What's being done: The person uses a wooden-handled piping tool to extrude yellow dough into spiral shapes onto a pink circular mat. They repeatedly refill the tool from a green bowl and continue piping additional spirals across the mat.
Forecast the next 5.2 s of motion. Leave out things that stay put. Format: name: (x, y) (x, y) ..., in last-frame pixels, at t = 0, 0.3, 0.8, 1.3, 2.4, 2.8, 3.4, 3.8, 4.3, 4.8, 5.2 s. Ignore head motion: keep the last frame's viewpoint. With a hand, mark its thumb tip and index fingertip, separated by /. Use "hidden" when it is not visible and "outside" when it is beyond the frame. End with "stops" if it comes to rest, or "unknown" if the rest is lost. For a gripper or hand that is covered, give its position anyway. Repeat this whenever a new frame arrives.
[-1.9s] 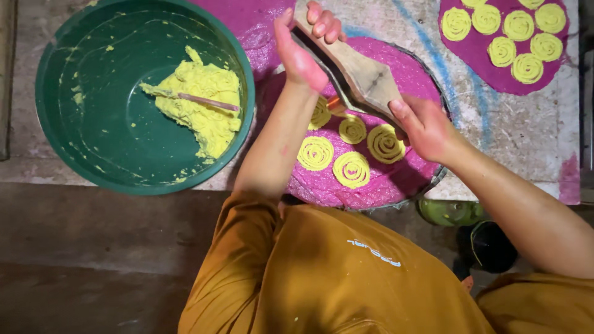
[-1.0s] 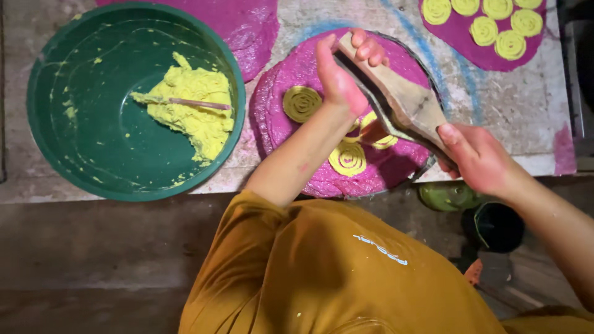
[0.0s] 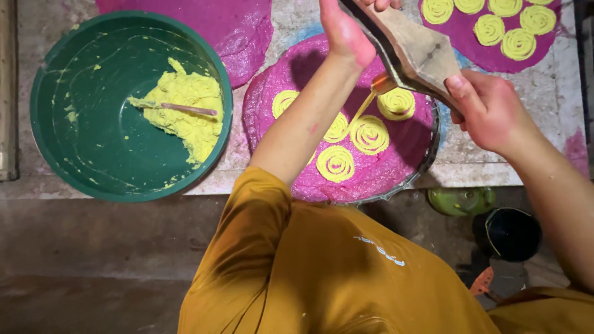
wooden dough press with copper nozzle: (413, 54) (398, 52) (349, 50) (339, 54) (467, 136) (470, 141) (339, 193) (267, 313) (16, 235) (19, 179) (1, 184)
left hand: outside/(354, 5) outside/(340, 8) outside (313, 85)/(314, 67) (327, 156)/(328, 151) (307, 167)/(321, 153) (365, 195)/(370, 165) (256, 301)/(265, 285) outside/(39, 246) (39, 207)/(35, 194) (32, 203)/outside
right hand: (449, 78)/(450, 104) (437, 75)/(439, 99) (381, 69)/(380, 76) (373, 76)/(380, 93) (482, 182)/(449, 167) (488, 185)/(453, 168) (406, 224)/(413, 178) (311, 318)/(313, 286) outside (119, 144)/(103, 124) (101, 143)/(87, 130)

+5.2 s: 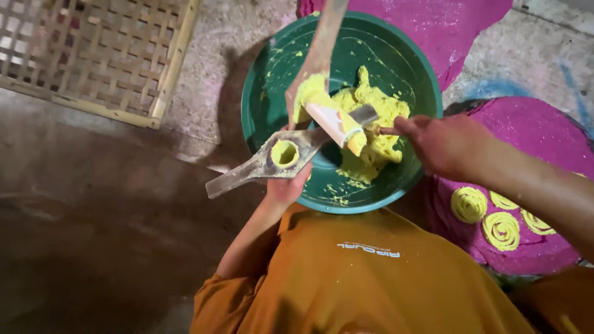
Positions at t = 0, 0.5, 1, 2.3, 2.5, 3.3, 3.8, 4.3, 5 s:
wooden dough press with copper nozzle: (297, 135) (295, 137) (295, 128) (327, 143) (301, 126) (311, 134) (309, 117) (282, 100) (260, 64)
wooden dough spatula: (382, 131) (385, 150) (388, 168) (349, 151) (357, 132) (328, 144) (325, 127) (311, 102) (337, 128)
left hand: (310, 161)/(295, 131) (310, 159)/(291, 130) (314, 148)/(293, 120) (292, 129)/(316, 126) (284, 124)/(301, 110) (311, 135)/(305, 102) (312, 130)/(300, 89) (290, 108)/(264, 78) (279, 91)/(242, 52)
right hand: (423, 142)/(403, 124) (358, 151)/(353, 146) (406, 184)/(387, 177) (375, 185)/(353, 172) (439, 184)/(405, 146) (346, 169)/(343, 159) (350, 152)/(349, 141) (337, 143)/(321, 106) (360, 157)/(352, 133)

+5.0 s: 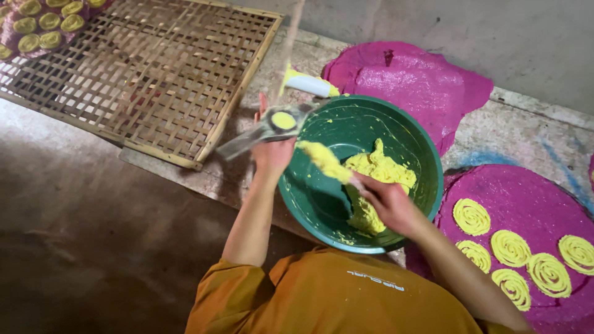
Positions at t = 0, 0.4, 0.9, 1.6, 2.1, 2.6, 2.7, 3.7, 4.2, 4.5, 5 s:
wooden dough press with copper nozzle: (283, 111) (397, 176) (449, 282) outside outside outside outside (574, 248) (559, 213) (555, 211) (569, 209)
wooden dough spatula: (342, 173) (354, 163) (369, 151) stops
round tray lined with pink mat: (518, 246) (518, 246) (518, 246) (518, 246) (518, 246) (525, 242) (529, 241) (493, 241) stops
left hand: (296, 134)/(270, 101) (364, 212)/(385, 200) (433, 237)/(447, 241) (495, 198)/(498, 178) (457, 170)/(456, 157) (449, 199)/(443, 194) (448, 212)/(440, 202) (561, 157)/outside (517, 143)/(534, 142) (509, 144)/(524, 145) (516, 141)/(532, 142)
right hand: (363, 193)/(356, 171) (460, 177)/(460, 131) (504, 332)/(501, 332) outside/(581, 311) outside outside outside outside/(539, 294) outside/(555, 266) (590, 240)/(562, 268) outside/(579, 264)

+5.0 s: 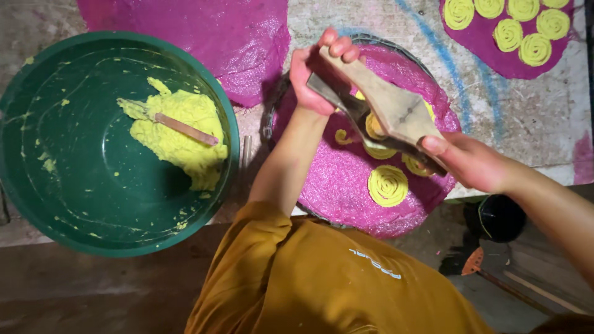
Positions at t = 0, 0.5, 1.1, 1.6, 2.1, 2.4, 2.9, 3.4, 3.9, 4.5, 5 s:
wooden dough press with copper nozzle: (390, 117) (385, 125) (371, 119) (391, 98) (375, 123) (427, 115) (459, 123) (451, 105) (486, 138) (506, 155) (498, 152)
left hand: (310, 48)/(325, 46) (301, 51)/(322, 50) (280, 41)/(302, 42) (307, 19)/(334, 17) (290, 48)/(311, 50) (351, 33)/(378, 36) (394, 73)/(407, 83) (373, 120)/(379, 106) (359, 128)/(366, 121) (349, 140)/(365, 124) (341, 137)/(360, 118)
right hand: (430, 140)/(419, 160) (428, 149)/(416, 181) (410, 146)/(401, 171) (428, 127)/(427, 148) (418, 143)/(412, 177) (469, 143)/(458, 173) (506, 158)/(475, 159) (479, 140)/(459, 155) (513, 187)/(465, 168) (524, 201)/(471, 180) (515, 199)/(468, 181)

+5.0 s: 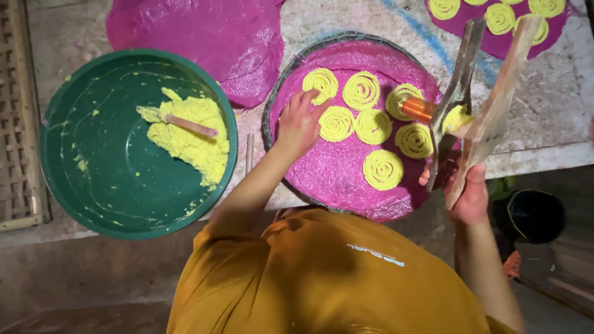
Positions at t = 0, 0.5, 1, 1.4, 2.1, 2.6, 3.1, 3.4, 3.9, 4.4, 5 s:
wooden dough press with copper nozzle: (466, 122) (388, 129) (363, 129) (356, 128) (373, 121) (399, 121) (451, 116) (396, 127) (385, 139) (387, 135) (390, 133)
left hand: (314, 122)/(329, 102) (321, 95)/(346, 68) (287, 79)/(304, 86) (274, 76)/(294, 84) (279, 67)/(301, 73) (344, 146)/(342, 133) (255, 146)/(260, 138) (255, 159)/(245, 137) (339, 190)/(342, 174) (339, 186)/(333, 174) (334, 181)/(321, 173)
right hand: (485, 168)/(443, 156) (434, 162)/(408, 180) (398, 143)/(402, 167) (390, 141)/(396, 166) (419, 137)/(426, 156) (437, 146)/(430, 166) (499, 153)/(422, 163) (416, 147)/(373, 188) (395, 158)/(374, 208) (398, 153)/(374, 202) (403, 149)/(373, 200)

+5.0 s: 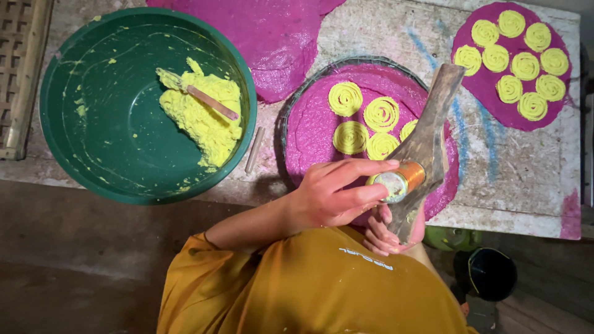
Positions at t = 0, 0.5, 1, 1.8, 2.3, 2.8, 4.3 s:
wooden dough press with copper nozzle: (420, 165) (397, 161) (379, 160) (387, 146) (402, 150) (388, 172) (429, 141)
left hand: (374, 197)/(377, 187) (327, 97)/(371, 75) (318, 82)/(332, 103) (315, 61)/(334, 84) (327, 71)/(347, 92) (315, 90)/(335, 111) (365, 57)/(398, 67)
right hand: (423, 183)/(390, 223) (440, 180)/(404, 193) (410, 183)/(402, 199) (415, 170)/(412, 187) (429, 175)/(429, 191) (420, 193)/(420, 219) (460, 171)/(452, 190)

